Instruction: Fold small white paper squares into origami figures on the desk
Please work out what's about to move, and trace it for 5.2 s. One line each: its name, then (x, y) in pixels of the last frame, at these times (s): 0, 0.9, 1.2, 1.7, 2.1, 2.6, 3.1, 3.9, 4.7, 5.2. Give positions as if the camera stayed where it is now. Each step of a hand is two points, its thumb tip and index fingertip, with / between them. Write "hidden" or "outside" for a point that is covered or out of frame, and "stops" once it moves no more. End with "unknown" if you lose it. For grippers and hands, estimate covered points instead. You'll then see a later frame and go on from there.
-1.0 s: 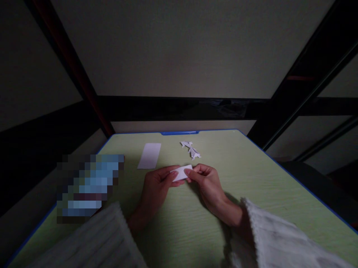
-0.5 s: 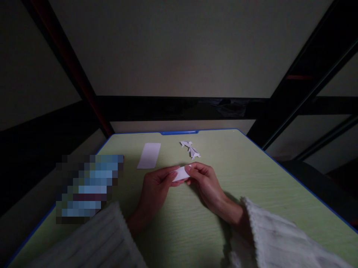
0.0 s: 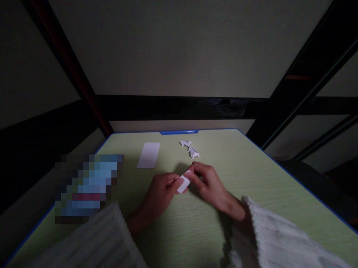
creased white paper sheet: (184, 182) (182, 184) (181, 182) (184, 183) (182, 180) (178, 172) (181, 193) (193, 176) (182, 190) (170, 172)
left hand: (185, 180)/(187, 187) (184, 179)/(188, 188) (183, 179)/(188, 186) (185, 182)/(181, 194) (182, 177)/(174, 192) (182, 176)/(176, 188) (184, 178)/(179, 190) (176, 170)/(171, 179) (182, 174)/(176, 185) (168, 165)/(165, 166)
right hand: (186, 173)/(188, 182) (182, 175)/(185, 183) (183, 171)/(188, 180) (185, 171)/(190, 179) (183, 170)/(189, 187) (185, 171)/(190, 184) (182, 181)/(190, 192) (195, 165)/(200, 173) (182, 182)/(184, 191) (188, 173)/(193, 182)

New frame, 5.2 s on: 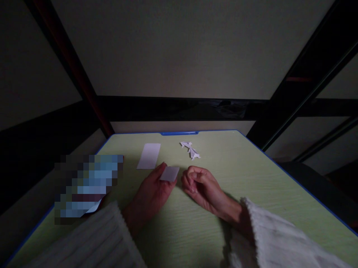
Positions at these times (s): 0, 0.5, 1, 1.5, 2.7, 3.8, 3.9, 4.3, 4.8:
creased white paper sheet: (170, 173) (184, 195) (193, 184) (180, 186) (182, 176) (179, 174) (180, 174) (180, 179) (185, 183)
left hand: (168, 166)/(165, 167) (183, 183)/(186, 196) (181, 180)/(174, 193) (179, 176)/(172, 186) (185, 185)/(181, 181) (179, 175)/(179, 177) (179, 174)/(178, 181) (184, 183)/(185, 180) (190, 198)/(188, 193)
right hand: (188, 175)/(193, 184) (183, 182)/(185, 193) (197, 169)/(204, 180) (185, 181)/(190, 190) (185, 174)/(189, 179) (188, 168)/(191, 176) (188, 168)/(192, 174) (184, 172)/(191, 169) (180, 189)/(191, 188)

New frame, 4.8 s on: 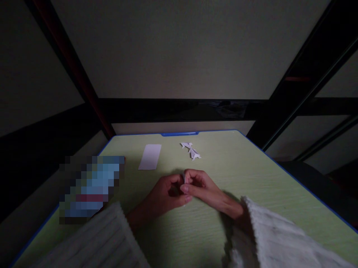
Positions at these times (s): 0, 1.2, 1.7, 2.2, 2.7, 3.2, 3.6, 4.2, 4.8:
creased white paper sheet: (186, 182) (184, 174) (178, 166) (177, 166) (178, 169) (178, 176) (175, 173) (178, 176) (180, 173)
left hand: (191, 197)/(189, 192) (179, 175)/(177, 180) (161, 161)/(161, 166) (161, 161)/(160, 164) (172, 169)/(172, 171) (178, 174)/(175, 175) (177, 172)/(174, 170) (179, 180)/(181, 170) (179, 176)/(182, 177)
right hand: (181, 188)/(192, 188) (191, 169)/(196, 177) (196, 164)/(201, 174) (194, 164)/(195, 174) (186, 173)/(179, 170) (186, 175)/(179, 174) (188, 176)/(186, 170) (183, 186)/(177, 185) (184, 180)/(177, 181)

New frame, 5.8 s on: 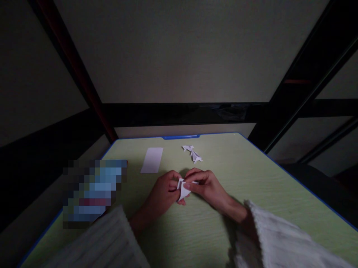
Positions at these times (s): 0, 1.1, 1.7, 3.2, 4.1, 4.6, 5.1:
creased white paper sheet: (185, 188) (187, 181) (187, 182) (187, 179) (181, 180) (178, 174) (181, 178)
left hand: (192, 190)/(183, 184) (186, 183)/(182, 189) (185, 182)/(181, 188) (186, 182)/(186, 186) (184, 180)/(184, 188) (179, 175)/(179, 182) (183, 178)/(182, 170)
right hand: (183, 186)/(183, 186) (186, 176)/(189, 179) (186, 176)/(193, 178) (190, 172)/(191, 175) (183, 179)/(188, 185) (189, 175)/(191, 182) (189, 180)/(189, 182)

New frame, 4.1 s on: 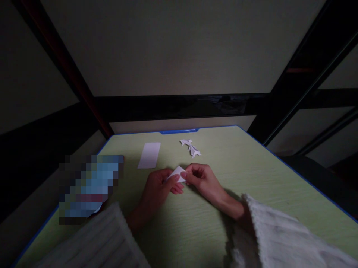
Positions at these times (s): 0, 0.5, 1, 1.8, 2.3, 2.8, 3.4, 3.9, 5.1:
creased white paper sheet: (178, 175) (175, 169) (178, 173) (183, 182) (187, 177) (184, 176) (178, 179) (176, 169) (181, 178)
left hand: (181, 175)/(181, 183) (176, 170)/(176, 177) (180, 173)/(179, 165) (182, 179)/(183, 186) (175, 176)/(176, 187) (177, 170)/(177, 176) (172, 170)/(173, 180) (167, 164)/(167, 172) (181, 176)/(180, 184)
right hand: (180, 173)/(186, 180) (186, 169)/(189, 177) (186, 175)/(186, 177) (185, 176)/(184, 181) (191, 173)/(188, 177) (188, 170)/(188, 174) (188, 177)/(185, 184) (185, 175)/(185, 165) (184, 172)/(189, 181)

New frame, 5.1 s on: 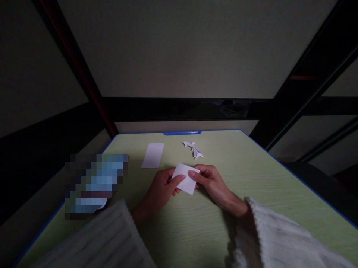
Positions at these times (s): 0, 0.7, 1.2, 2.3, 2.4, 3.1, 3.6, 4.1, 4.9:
creased white paper sheet: (185, 179) (185, 172) (188, 173) (187, 174) (188, 173) (183, 171) (183, 176) (182, 175) (180, 187)
left hand: (184, 176)/(183, 185) (180, 169)/(176, 175) (184, 176)/(178, 183) (180, 167)/(181, 178) (182, 169)/(184, 178) (180, 171)/(180, 167) (179, 174)/(183, 169) (180, 167)/(178, 175) (185, 177)/(180, 186)
right hand: (188, 172)/(192, 181) (187, 174)/(189, 178) (192, 168)/(194, 171) (191, 168)/(193, 171) (192, 167)/(194, 170) (189, 172)/(190, 172) (188, 174)/(189, 178) (184, 179)/(191, 185) (185, 189)/(183, 191)

